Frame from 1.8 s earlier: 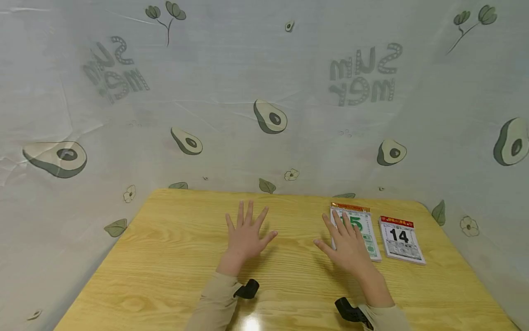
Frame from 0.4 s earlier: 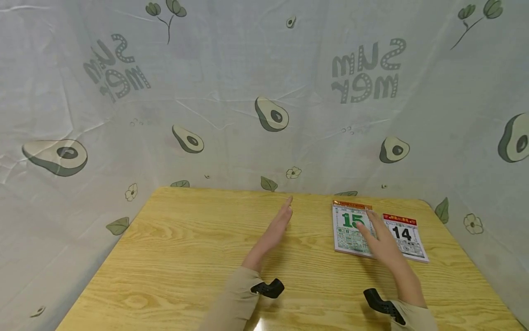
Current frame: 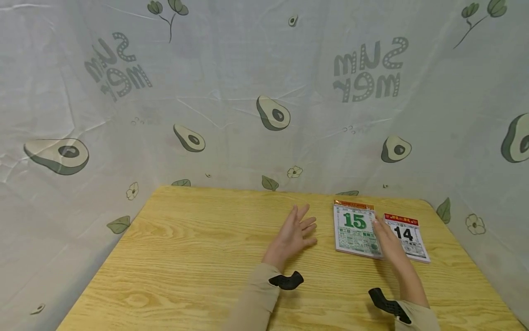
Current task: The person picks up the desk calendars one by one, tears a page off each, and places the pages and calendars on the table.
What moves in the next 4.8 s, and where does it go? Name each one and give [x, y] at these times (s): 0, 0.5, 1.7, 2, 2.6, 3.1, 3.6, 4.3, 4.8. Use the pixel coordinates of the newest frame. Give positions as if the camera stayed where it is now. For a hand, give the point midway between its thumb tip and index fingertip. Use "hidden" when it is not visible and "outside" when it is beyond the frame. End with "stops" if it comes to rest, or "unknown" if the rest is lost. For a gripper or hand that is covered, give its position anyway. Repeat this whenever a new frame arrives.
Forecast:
green-print tear-off calendar: [357, 229] [358, 229] [354, 232] [354, 232] [353, 233] [352, 232] [351, 231] [349, 225] [348, 223]
calendar page with green 15: [357, 231] [358, 231] [354, 233] [354, 234] [353, 234] [351, 234] [351, 233] [349, 227] [348, 225]
left hand: [308, 204] [324, 214] [328, 220] [329, 221] [330, 221] [330, 221] [331, 221] [326, 217] [326, 218]
right hand: [381, 217] [386, 220] [382, 225] [379, 230] [378, 234] [380, 234] [377, 232] [379, 227] [379, 224]

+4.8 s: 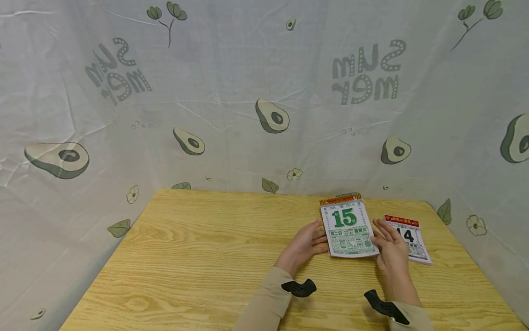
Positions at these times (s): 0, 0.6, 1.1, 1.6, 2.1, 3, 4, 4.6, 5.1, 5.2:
green-print tear-off calendar: [348, 225] [351, 222] [345, 218] [334, 215] [320, 215] [300, 221] [287, 215] [283, 212] [288, 212] [288, 212]
calendar page with green 15: [348, 227] [351, 224] [345, 220] [334, 217] [320, 217] [300, 223] [287, 217] [283, 213] [288, 213] [288, 213]
left hand: [327, 221] [326, 219] [318, 213] [308, 210] [297, 208] [282, 216] [271, 210] stops
right hand: [380, 226] [384, 222] [378, 220] [366, 218] [353, 218] [333, 225] [317, 217] [288, 226] [276, 243] [276, 244]

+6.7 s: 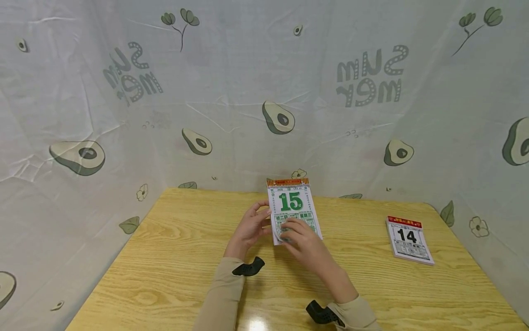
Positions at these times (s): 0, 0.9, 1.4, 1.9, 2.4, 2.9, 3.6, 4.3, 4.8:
green-print tear-off calendar: [293, 211] [296, 212] [298, 214] [300, 215] [301, 215] [301, 216] [301, 219] [304, 220] [306, 220]
calendar page with green 15: [293, 212] [297, 213] [298, 213] [300, 212] [301, 212] [301, 212] [302, 205] [305, 193] [306, 187]
left hand: [276, 207] [282, 207] [285, 208] [286, 207] [286, 206] [286, 207] [286, 209] [288, 211] [290, 212]
right hand: [286, 242] [293, 235] [300, 227] [306, 222] [309, 220] [311, 219] [317, 206] [323, 188] [323, 179]

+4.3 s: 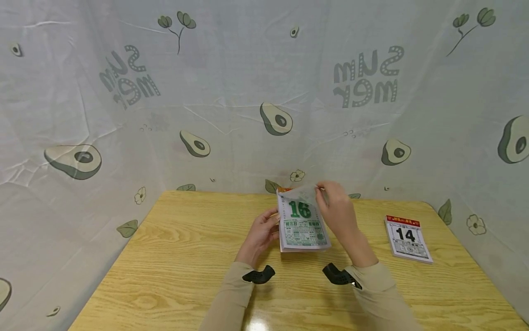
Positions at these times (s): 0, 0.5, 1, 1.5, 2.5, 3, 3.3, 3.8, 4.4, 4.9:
calendar page with green 15: [303, 194] [305, 188] [306, 183] [312, 181] [314, 186] [314, 187] [314, 188] [314, 190] stops
right hand: [321, 188] [321, 179] [317, 164] [320, 154] [328, 162] [330, 165] [331, 167] [332, 171] [336, 178] [338, 180]

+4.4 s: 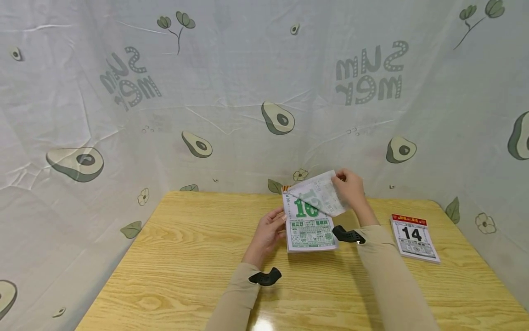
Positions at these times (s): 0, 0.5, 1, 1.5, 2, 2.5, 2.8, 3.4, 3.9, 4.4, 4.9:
green-print tear-off calendar: [309, 219] [305, 216] [299, 214] [298, 214] [297, 214] [297, 213] [296, 214] [293, 224] [289, 218] stops
calendar page with green 15: [320, 192] [320, 191] [320, 189] [320, 190] [319, 191] [318, 191] [319, 192] [327, 195] [330, 192] stops
left hand: [292, 211] [287, 208] [283, 207] [281, 207] [281, 207] [280, 207] [281, 207] [278, 211] [274, 209] stops
right hand: [339, 177] [341, 179] [344, 177] [344, 179] [343, 181] [342, 182] [344, 181] [351, 181] [359, 182] stops

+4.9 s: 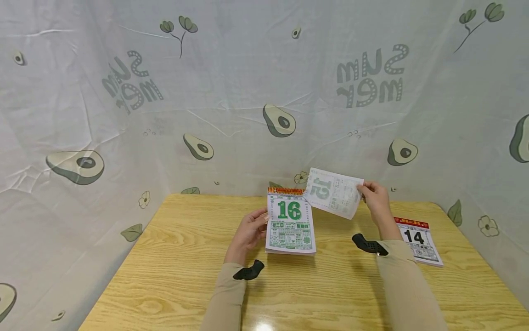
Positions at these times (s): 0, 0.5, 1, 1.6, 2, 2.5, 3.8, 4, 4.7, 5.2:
green-print tear-off calendar: [290, 221] [286, 218] [285, 218] [276, 212] [273, 212] [267, 213] [236, 222] [232, 223] [216, 225] [206, 226]
calendar page with green 15: [334, 193] [336, 189] [336, 189] [343, 191] [344, 191] [341, 202] [298, 211] [293, 213] [279, 217] [270, 221]
left hand: [275, 212] [271, 210] [270, 210] [261, 206] [258, 205] [252, 207] [223, 213] [218, 214] [203, 216] [192, 217]
right hand: [364, 184] [366, 185] [366, 184] [369, 183] [363, 185] [354, 191] [307, 214] [301, 217] [283, 223] [268, 231]

